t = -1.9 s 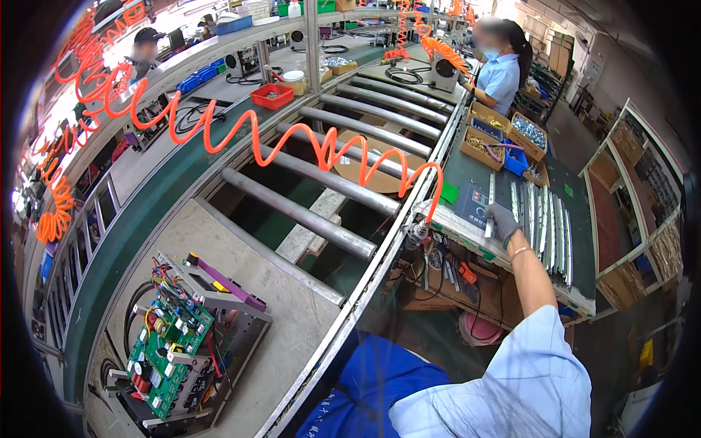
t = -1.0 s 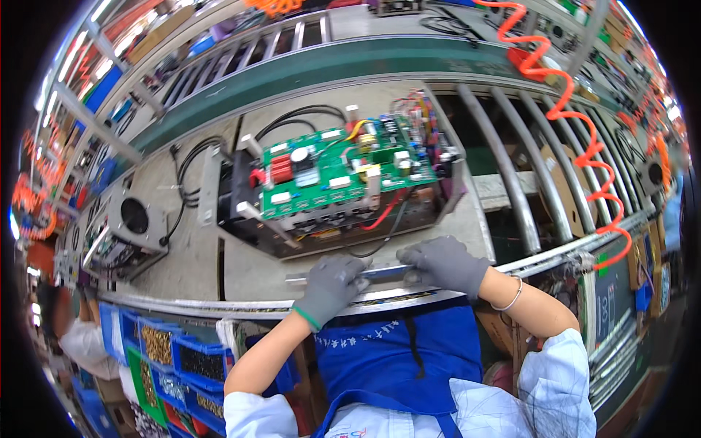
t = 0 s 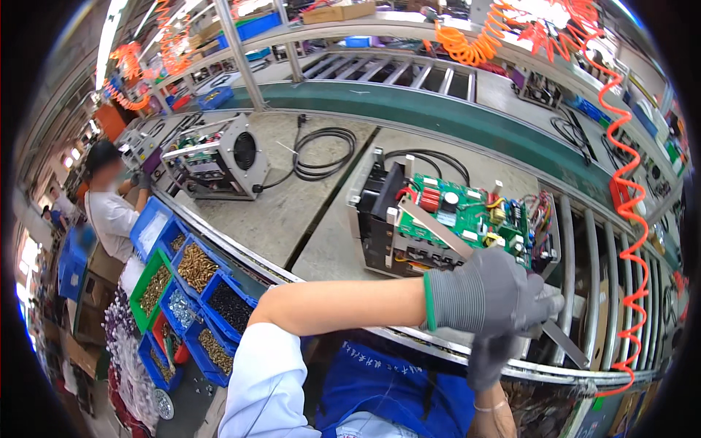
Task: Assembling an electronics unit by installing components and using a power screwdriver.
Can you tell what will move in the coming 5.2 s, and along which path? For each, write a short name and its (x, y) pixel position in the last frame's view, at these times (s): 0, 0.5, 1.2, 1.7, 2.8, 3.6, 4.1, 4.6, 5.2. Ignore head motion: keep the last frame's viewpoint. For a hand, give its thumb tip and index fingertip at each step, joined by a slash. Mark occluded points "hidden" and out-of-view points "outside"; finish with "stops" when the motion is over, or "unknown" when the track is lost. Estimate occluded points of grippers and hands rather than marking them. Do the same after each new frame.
long metal rail with holes: (493, 274) (459, 230) (456, 217) (449, 222) (453, 214) stops
left hand: (520, 318)/(547, 294) (494, 257)/(505, 232) (488, 232)/(489, 209) (475, 235)/(480, 215) (193, 262)/(195, 248) (171, 250)/(174, 252) (380, 273)/(378, 287) (350, 253)/(369, 263) (373, 274)/(381, 258)
right hand: (475, 332)/(494, 311) (544, 290)/(555, 274) (536, 257)/(540, 246) (521, 255)/(540, 244) (510, 309)/(536, 286) (494, 303)/(518, 274) (377, 299)/(383, 274) (386, 230)/(398, 225) (395, 229)/(408, 213)

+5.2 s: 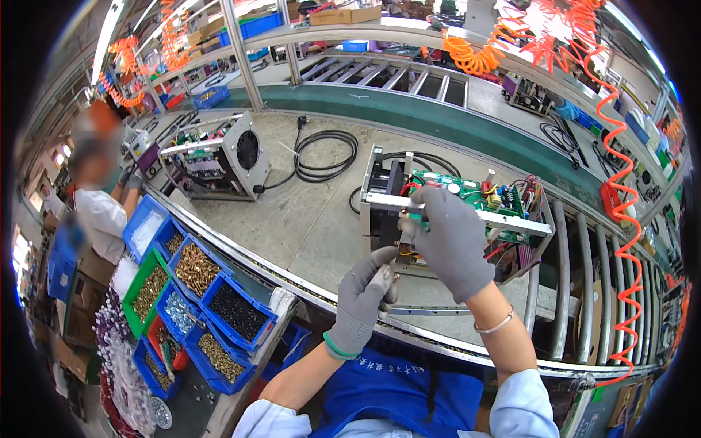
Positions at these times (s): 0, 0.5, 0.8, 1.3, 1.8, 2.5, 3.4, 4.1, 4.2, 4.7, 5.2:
gray pneumatic screwdriver: (577, 385) (577, 385) (577, 385) (577, 385) (577, 385) (577, 385) (576, 343) (524, 314) (553, 314) (551, 321) (538, 272)
left hand: (389, 268)/(394, 253) (481, 263)/(483, 242) (495, 232)/(498, 205) (491, 228)/(492, 212) (492, 230)/(492, 213) (489, 248)/(495, 211) (230, 311)/(227, 304) (377, 302)/(390, 313) (409, 298)/(419, 303) (412, 287)/(424, 296) (397, 241)/(399, 249)
right hand: (409, 225)/(421, 210) (484, 292)/(486, 282) (502, 255)/(503, 249) (491, 241)/(491, 240) (491, 239)/(487, 246) (560, 394)/(576, 393) (562, 345)/(582, 333) (484, 318)/(490, 300) (511, 322)/(521, 294) (533, 329)/(554, 285) (526, 261)/(548, 198)

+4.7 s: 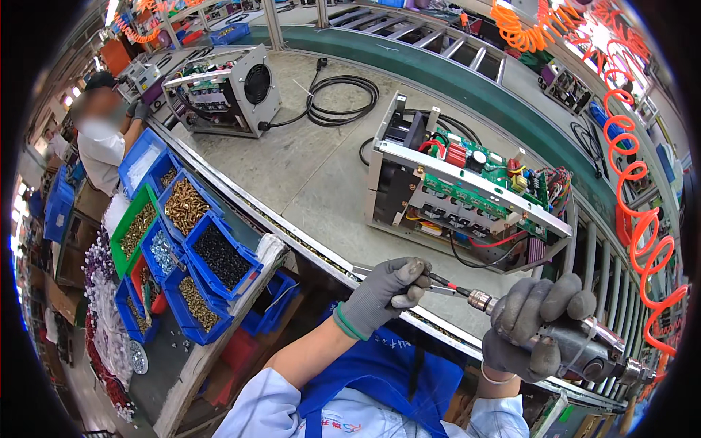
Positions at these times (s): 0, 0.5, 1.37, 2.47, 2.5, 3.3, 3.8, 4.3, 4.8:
long metal rail with holes: (478, 184) (478, 184) (468, 184) (489, 197) (489, 197) (489, 197) (489, 197) (489, 197) (497, 204)
gray pneumatic screwdriver: (564, 342) (569, 287) outside (639, 303) (627, 337) (569, 392) (578, 392) (598, 417) (650, 367)
left hand: (414, 258)/(425, 270) (408, 203)/(408, 212) (439, 183)/(397, 123) (405, 245)/(418, 256) (417, 251)/(428, 269) (471, 290)/(468, 296) (495, 286)/(489, 298) (566, 186)/(564, 173) (575, 219)/(573, 214)
right hand: (545, 346)/(576, 301) (572, 271)/(613, 201) outside (589, 316)/(580, 281) (579, 346)/(584, 301) (556, 386)/(590, 367) (568, 384)/(594, 365) (598, 420)/(621, 403) unknown

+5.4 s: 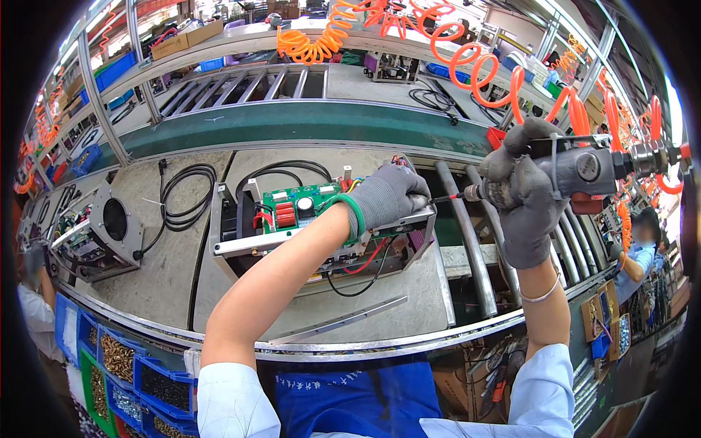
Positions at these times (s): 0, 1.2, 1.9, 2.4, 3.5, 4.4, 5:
gray pneumatic screwdriver: (559, 177) (490, 98) (487, 99) (494, 103) (490, 107) (481, 102) (496, 95)
left hand: (422, 203)/(423, 196) (424, 223)/(418, 204) (411, 202)/(415, 200) (413, 203)/(419, 198) (413, 204)/(423, 201) (412, 204)/(420, 203) (432, 178)/(439, 150)
right hand: (519, 157)/(526, 123) (465, 93)/(458, 85) (460, 94)/(450, 85) (532, 67)/(500, 51) (490, 68)/(483, 65) (453, 84)/(467, 80) (494, 55)/(477, 57)

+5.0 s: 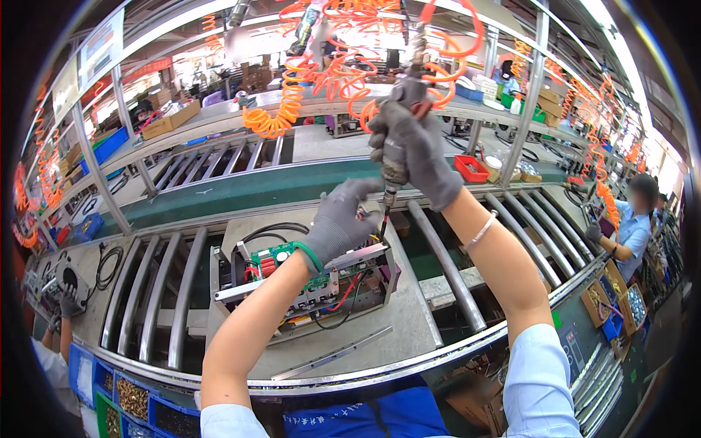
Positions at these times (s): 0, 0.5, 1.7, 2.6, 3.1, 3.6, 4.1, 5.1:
gray pneumatic screwdriver: (402, 137) (372, 388) (399, 366) (392, 370) (387, 371) (380, 371) (383, 370) (321, 390)
left hand: (378, 218)/(381, 193) (345, 369)/(346, 360) (116, 429)/(117, 428) (320, 251)/(326, 243) (325, 263)/(331, 256) (324, 264)/(332, 257) (323, 256)/(332, 249) (243, 269)/(249, 263)
right hand: (388, 106)/(383, 110) (331, 346)/(311, 346) (401, 375)/(383, 360) (404, 363)/(366, 361) (405, 364)/(363, 363) (391, 361)/(360, 364) (395, 355)/(361, 357) (325, 380)/(298, 382)

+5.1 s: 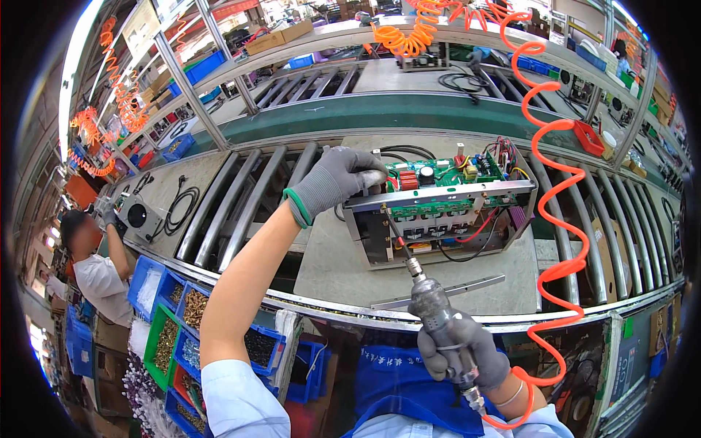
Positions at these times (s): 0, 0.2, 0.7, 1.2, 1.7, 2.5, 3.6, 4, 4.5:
gray pneumatic screwdriver: (442, 328) (438, 327) (409, 337) (396, 337) (387, 338) (388, 336) (588, 352) (592, 337) (591, 348)
left hand: (377, 180)/(384, 175) (373, 192)/(383, 187) (371, 196)/(382, 188) (369, 192)/(383, 188) (367, 190)/(382, 188) (363, 187)/(381, 183) (368, 177)/(379, 170) (366, 174)/(367, 163) (339, 192)/(323, 165)
right hand: (456, 318)/(415, 315) (458, 315)/(409, 320) (422, 326)/(385, 324) (405, 325)/(373, 318) (401, 304)/(365, 334) (395, 294)/(364, 325) (600, 328)/(599, 337) (598, 320)/(593, 322) (604, 328)/(595, 331)

